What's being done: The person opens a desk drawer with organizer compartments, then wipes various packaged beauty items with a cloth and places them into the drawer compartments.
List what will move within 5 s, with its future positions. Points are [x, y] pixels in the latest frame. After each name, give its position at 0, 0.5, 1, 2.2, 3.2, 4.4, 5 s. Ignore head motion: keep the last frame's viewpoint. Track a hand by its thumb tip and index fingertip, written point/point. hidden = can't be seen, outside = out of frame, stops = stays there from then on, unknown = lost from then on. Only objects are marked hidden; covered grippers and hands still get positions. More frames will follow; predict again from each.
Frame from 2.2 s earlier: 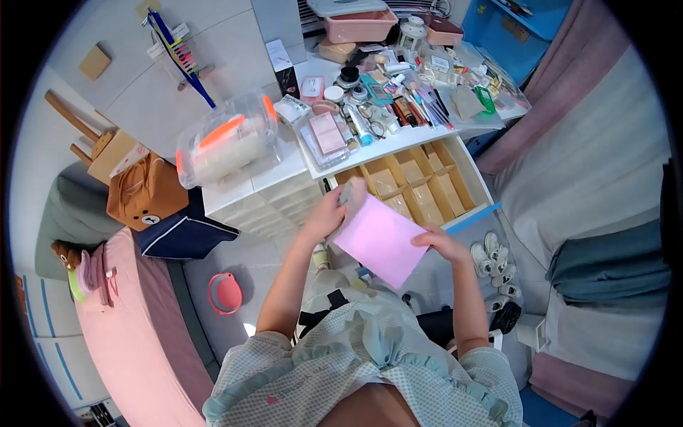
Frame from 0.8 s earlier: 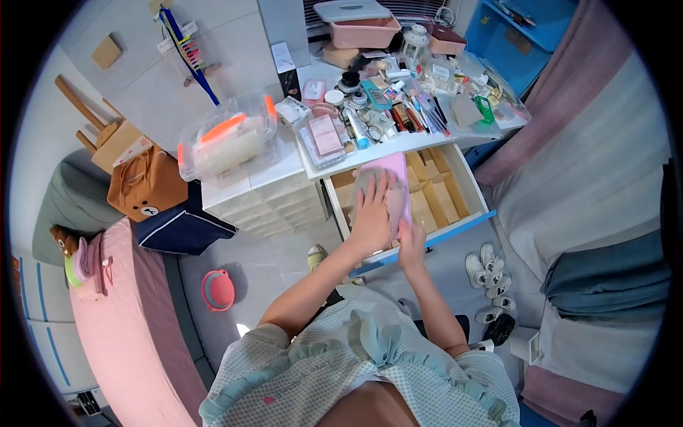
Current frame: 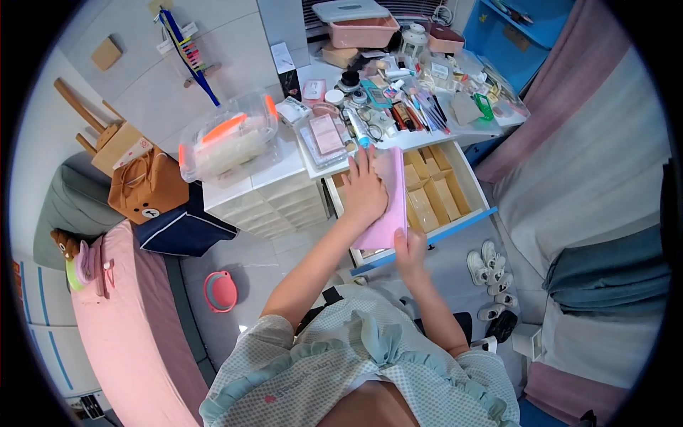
gray-pink cleaning cloth: [376, 181] [360, 194] [348, 199] [378, 260] [344, 187] [368, 193] [379, 216]
flat pink box with cartoon print: [384, 201] [384, 187] [380, 185] [356, 222] [370, 192] [389, 213] [392, 237]
left hand: [376, 181]/[370, 148] [366, 181]/[372, 180] [353, 190]/[356, 184] [347, 199]/[367, 207] [357, 182]/[334, 160] [371, 192]/[371, 177] [381, 223]/[381, 214]
right hand: [397, 230]/[398, 243] [414, 212]/[399, 223] [413, 214]/[402, 222] [398, 196]/[391, 196] [391, 205]/[392, 205] [407, 224]/[407, 228] [412, 234]/[414, 239]

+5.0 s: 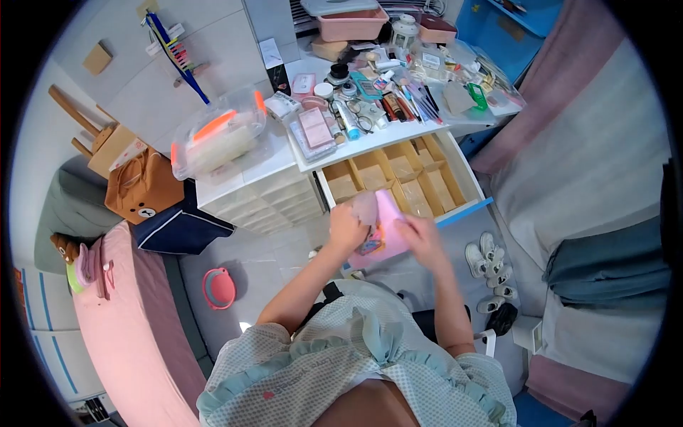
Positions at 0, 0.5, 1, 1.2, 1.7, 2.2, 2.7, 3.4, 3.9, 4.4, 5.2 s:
gray-pink cleaning cloth: [365, 208] [329, 168] [307, 179] [314, 173] [314, 166] [348, 199] [341, 223] [336, 229] [339, 233] [339, 230] [339, 225]
flat pink box with cartoon print: [378, 230] [344, 214] [331, 212] [332, 214] [314, 216] [383, 220] [403, 225] [396, 221] [388, 218] [358, 210] [349, 217]
small clear box of dark lashes: [346, 235] [346, 235] [346, 235] [346, 235] [346, 235] [346, 235] [368, 188] [364, 200] [356, 203] [342, 204] [340, 205]
left hand: [367, 215]/[368, 206] [328, 168]/[330, 168] [304, 173]/[313, 176] [314, 179]/[314, 182] [315, 167]/[317, 170] [349, 202]/[353, 195] [368, 228]/[377, 220] [363, 231]/[370, 225] [363, 232]/[366, 222] [344, 239]/[350, 223] [342, 232]/[343, 217]
right hand: [397, 225]/[400, 230] [361, 218]/[374, 221] [334, 226]/[345, 227] [337, 217]/[345, 223] [318, 217]/[326, 222] [390, 229]/[396, 236] [413, 233]/[415, 241] [405, 229]/[406, 234] [395, 226]/[400, 229] [364, 221]/[372, 222] [358, 222]/[368, 229]

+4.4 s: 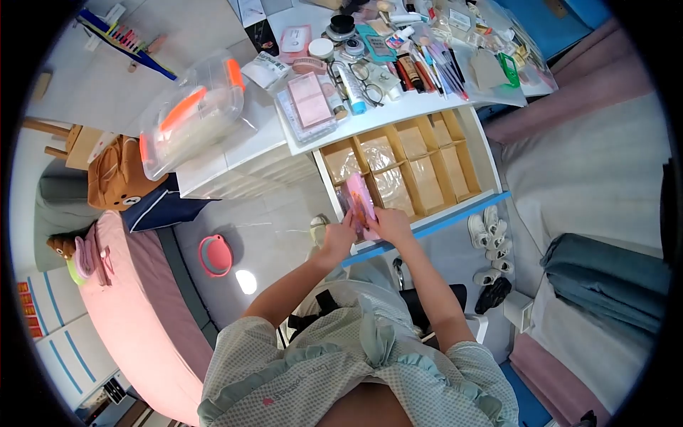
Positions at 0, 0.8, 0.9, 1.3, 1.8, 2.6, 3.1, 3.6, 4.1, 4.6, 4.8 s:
gray-pink cleaning cloth: [338, 225] [339, 223] [336, 220] [311, 209] [286, 168] [262, 146] [265, 140] [259, 135] [252, 177] [289, 161] [297, 168]
pale pink false eyelash case: [309, 100] [309, 100] [309, 100] [309, 100] [309, 100] [307, 98] [294, 134] [291, 163] [294, 184] [309, 194] [329, 195]
left hand: [344, 235]/[352, 215] [342, 230]/[344, 212] [338, 223]/[336, 207] [315, 185]/[319, 187] [297, 163]/[310, 161] [274, 136]/[279, 134] [277, 124]/[277, 122] [259, 133]/[263, 131] [249, 133]/[296, 163] [294, 153]/[303, 139] [306, 176]/[317, 160]
right hand: [368, 219]/[377, 219] [361, 216]/[371, 220] [368, 213]/[375, 218] [315, 197]/[321, 199] [264, 156]/[270, 163] [298, 123]/[325, 99] [283, 166]/[311, 133] [285, 202]/[310, 162] [282, 233]/[273, 212] [316, 248]/[282, 210] [349, 244]/[304, 198]

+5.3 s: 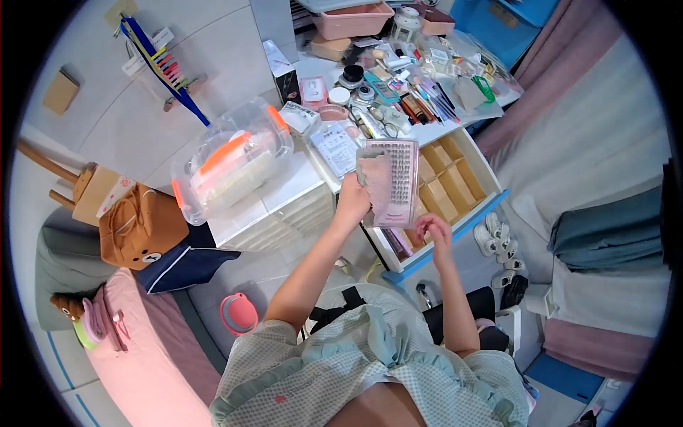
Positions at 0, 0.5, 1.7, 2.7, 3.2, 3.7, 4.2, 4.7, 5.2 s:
gray-pink cleaning cloth: [375, 181] [401, 201] [386, 202] [366, 191] [377, 223] [420, 223] [401, 216] [413, 236] [407, 239]
pale pink false eyelash case: [391, 184] [413, 227] [402, 193] [396, 197] [410, 232] [424, 243] [444, 207] [432, 217] [401, 218]
left hand: [376, 182]/[380, 173] [385, 205]/[384, 203] [393, 193]/[396, 183] [363, 183]/[366, 177] [379, 225]/[388, 213] [413, 229]/[412, 221] [404, 220]/[405, 213] [403, 228]/[411, 224] [409, 237]/[402, 234]
right hand: [430, 221]/[416, 226] [444, 196]/[438, 205] [430, 209]/[421, 202] [419, 212]/[411, 209] [432, 212]/[423, 216] [441, 215]/[433, 219] [463, 197]/[458, 201] [444, 223]/[449, 223] [419, 238]/[417, 230]

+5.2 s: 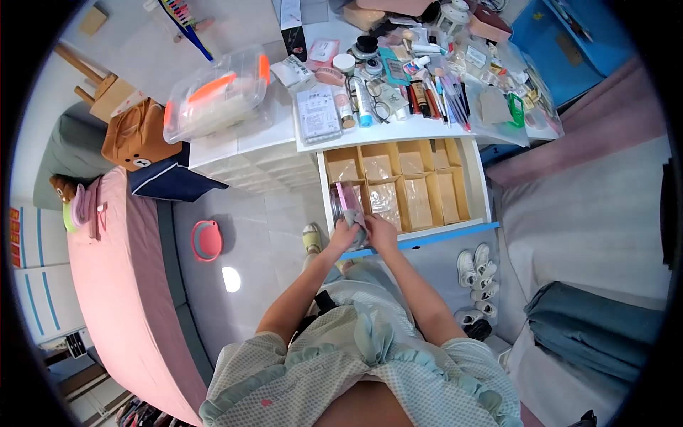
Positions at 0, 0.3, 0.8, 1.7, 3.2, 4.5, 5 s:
gray-pink cleaning cloth: [355, 226] [354, 234] [342, 239] [310, 185] [256, 137] [270, 144] [251, 137]
pale pink false eyelash case: [355, 203] [353, 207] [349, 209] hidden [305, 166] hidden hidden
clear false eyelash case with white label: [318, 113] [318, 113] [318, 113] [318, 113] [317, 113] [301, 135] [306, 143]
left hand: [356, 225]/[354, 220] [353, 229]/[353, 227] [340, 232]/[342, 232] [298, 173]/[320, 171] [272, 133]/[279, 130] [284, 127]/[284, 123] [259, 143]/[270, 134]
right hand: [366, 231]/[368, 222] [365, 238]/[369, 232] [355, 232]/[359, 236] [322, 181]/[328, 171] [338, 123]/[347, 126] [296, 153]/[298, 150] [308, 146]/[311, 144]

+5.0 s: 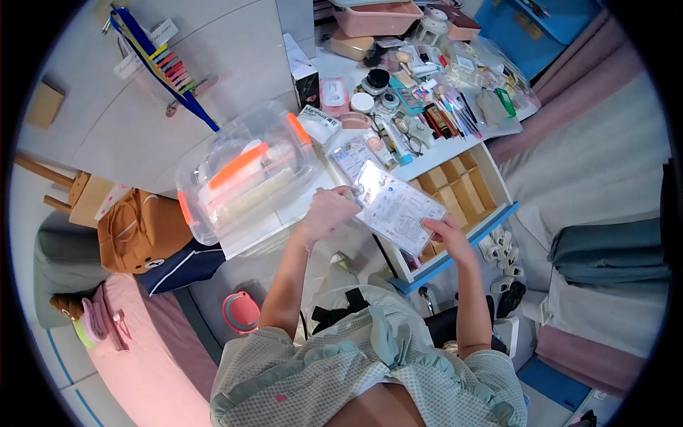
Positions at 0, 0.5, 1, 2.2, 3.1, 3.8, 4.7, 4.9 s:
gray-pink cleaning cloth: [326, 215] [332, 220] [335, 220] [357, 234] [350, 225] [388, 252] [442, 274] [454, 275]
clear false eyelash case with white label: [398, 208] [394, 220] [390, 236] [372, 208] [391, 232] [439, 229] [481, 238] [490, 236]
left hand: [338, 219]/[348, 206] [345, 215]/[352, 208] [360, 216]/[364, 212] [373, 198]/[379, 182] [374, 193]/[371, 191] [417, 226]/[416, 212] [450, 238]/[461, 236] [469, 241]/[471, 239]
right hand: [425, 218]/[416, 212] [422, 223]/[416, 224] [418, 235]/[412, 235] [380, 241]/[389, 228] [413, 225]/[406, 228] [460, 210]/[443, 211] [470, 249]/[468, 252] [477, 245]/[474, 247]

